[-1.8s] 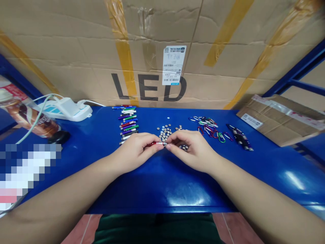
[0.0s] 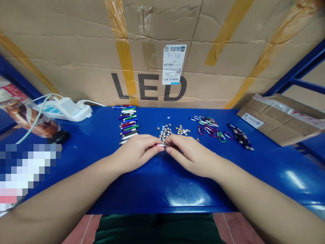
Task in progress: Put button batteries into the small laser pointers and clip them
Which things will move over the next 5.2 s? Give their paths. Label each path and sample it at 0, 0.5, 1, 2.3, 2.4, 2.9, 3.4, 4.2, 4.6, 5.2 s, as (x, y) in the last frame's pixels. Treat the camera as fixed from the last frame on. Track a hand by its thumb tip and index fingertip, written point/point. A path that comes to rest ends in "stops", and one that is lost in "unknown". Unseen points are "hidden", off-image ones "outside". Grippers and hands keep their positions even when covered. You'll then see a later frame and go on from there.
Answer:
red laser pointer: (158, 145) (159, 149) (162, 151) (150, 139) (148, 140) (155, 143) (153, 143) (154, 141) (154, 140) (153, 148)
red carabiner clip: (201, 130) (201, 130) (201, 130) (200, 127) (196, 132) (170, 144) (163, 141) (166, 139) (164, 142) (174, 142)
silver end cap with ring: (165, 145) (166, 149) (167, 151) (156, 138) hidden hidden hidden (162, 140) (161, 139) (165, 146)
left hand: (164, 147)/(163, 150) (165, 151)/(163, 155) (166, 155)/(163, 153) (156, 140)/(158, 138) (158, 142)/(161, 138) (168, 147)/(168, 148) (171, 147)/(165, 149) (169, 145)/(164, 144) (165, 144)/(162, 143) (164, 152)/(166, 146)
right hand: (167, 147)/(167, 151) (166, 150)/(169, 157) (164, 148)/(175, 156) (199, 126)/(200, 130) (196, 126)/(197, 131) (167, 141)/(168, 136) (165, 151)/(161, 135) (165, 148)/(166, 134) (165, 152)/(162, 139) (170, 146)/(169, 142)

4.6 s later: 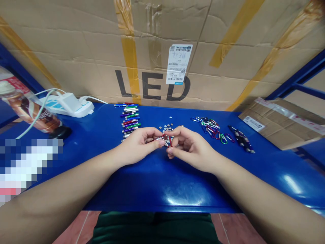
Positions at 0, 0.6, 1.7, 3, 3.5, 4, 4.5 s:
red laser pointer: (157, 139) (156, 147) (243, 123) hidden hidden hidden hidden
silver laser pointer: (124, 140) (124, 140) (124, 140) (124, 140) (135, 137) stops
red carabiner clip: (168, 141) (178, 141) (237, 122) hidden hidden hidden hidden
silver end cap with ring: (165, 138) (168, 145) hidden hidden hidden hidden hidden
left hand: (168, 143)/(165, 142) (167, 151)/(168, 145) (161, 151)/(164, 147) (140, 124)/(140, 125) (142, 130)/(142, 129) (140, 140)/(140, 137) (132, 142)/(138, 136)
right hand: (169, 151)/(165, 138) (174, 145)/(172, 141) (238, 127)/(234, 125) (224, 137)/(228, 137) (220, 132)/(222, 135) (207, 139)/(207, 139) (203, 133)/(204, 133)

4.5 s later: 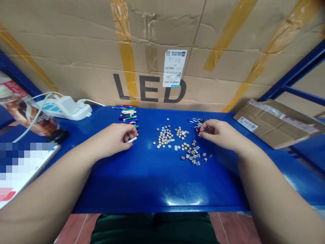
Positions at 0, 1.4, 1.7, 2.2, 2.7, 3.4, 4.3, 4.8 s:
silver laser pointer: (132, 140) (157, 149) (158, 150) (159, 150) (159, 150) (152, 151) (151, 143) (149, 141)
button battery: hidden (168, 145) (163, 150) (164, 149) (161, 151) hidden (153, 154) (157, 149)
left hand: (130, 144)/(135, 138) (161, 155)/(161, 146) (163, 156)/(157, 149) (163, 156)/(156, 149) (159, 152)/(157, 148) (151, 153)/(160, 156) (149, 145)/(154, 144) (153, 142)/(148, 142)
right hand: (199, 133)/(201, 133) (169, 148)/(173, 150) (165, 151)/(168, 154) (165, 151)/(166, 153) (168, 151)/(170, 152) (170, 154)/(167, 155) (164, 157)/(157, 153) (159, 166)/(160, 168)

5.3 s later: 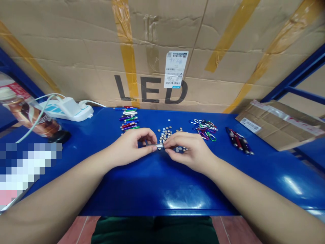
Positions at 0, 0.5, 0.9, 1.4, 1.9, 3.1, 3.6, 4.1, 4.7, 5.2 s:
silver laser pointer: (156, 146) (157, 147) (158, 148) (159, 150) (157, 147) (159, 152) (160, 151) (160, 152) (156, 151) (158, 150)
button battery: hidden hidden hidden hidden (186, 138) (165, 152) (165, 153) (163, 154) hidden hidden
left hand: (158, 147)/(156, 144) (160, 149)/(158, 146) (159, 149)/(159, 146) (159, 151)/(162, 149) (156, 149)/(164, 148) (162, 156)/(166, 152) (162, 155)/(165, 151) (161, 155)/(163, 153) (160, 155)/(159, 152) (162, 158)/(161, 151)
right hand: (167, 148)/(166, 150) (167, 147)/(165, 150) (167, 150)/(165, 152) (168, 153)/(166, 154) (189, 137)/(185, 138) (168, 152)/(172, 157) (168, 154)/(170, 157) (166, 156)/(163, 156) (189, 138)/(186, 140) (184, 139)/(184, 140)

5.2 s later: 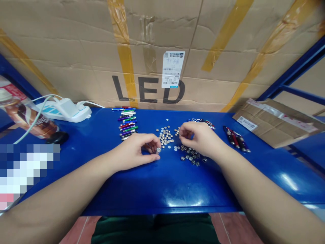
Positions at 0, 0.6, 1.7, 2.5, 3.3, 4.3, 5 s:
button battery: (179, 136) (163, 152) hidden hidden hidden hidden hidden
button battery: hidden hidden hidden hidden hidden (177, 160) (175, 212)
left hand: (161, 157)/(159, 151) (162, 157)/(163, 152) (158, 151)/(159, 148) (158, 148)/(163, 142) (158, 149)/(162, 145) (158, 149)/(160, 146) (157, 151)/(160, 147)
right hand: (183, 139)/(182, 139) (166, 153)/(168, 159) (187, 145)/(183, 146) (193, 147)/(192, 149) (192, 146)/(192, 148) (179, 161)/(178, 165) (179, 215)/(176, 220)

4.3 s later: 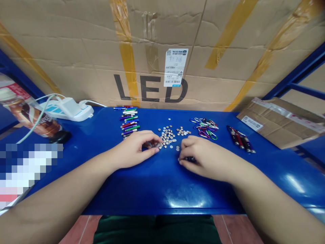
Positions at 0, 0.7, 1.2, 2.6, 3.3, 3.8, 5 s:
silver laser pointer: (154, 145) (154, 146) (155, 147) (156, 147) (156, 146) (160, 146) (159, 152)
silver end cap with ring: hidden hidden hidden (191, 146) (190, 143) (169, 145) (167, 150)
button battery: (179, 160) (178, 213) (169, 157) hidden hidden hidden hidden
left hand: (160, 149)/(162, 145) (159, 151)/(162, 147) (159, 152)/(162, 146) (161, 154)/(163, 146) (161, 151)/(163, 146) (163, 151)/(166, 147) (163, 155)/(165, 153)
right hand: (181, 161)/(180, 165) (182, 217)/(179, 221) (171, 159)/(172, 163) (193, 146)/(193, 147) (190, 144)/(192, 144) (170, 148)/(166, 145) (163, 150)/(171, 159)

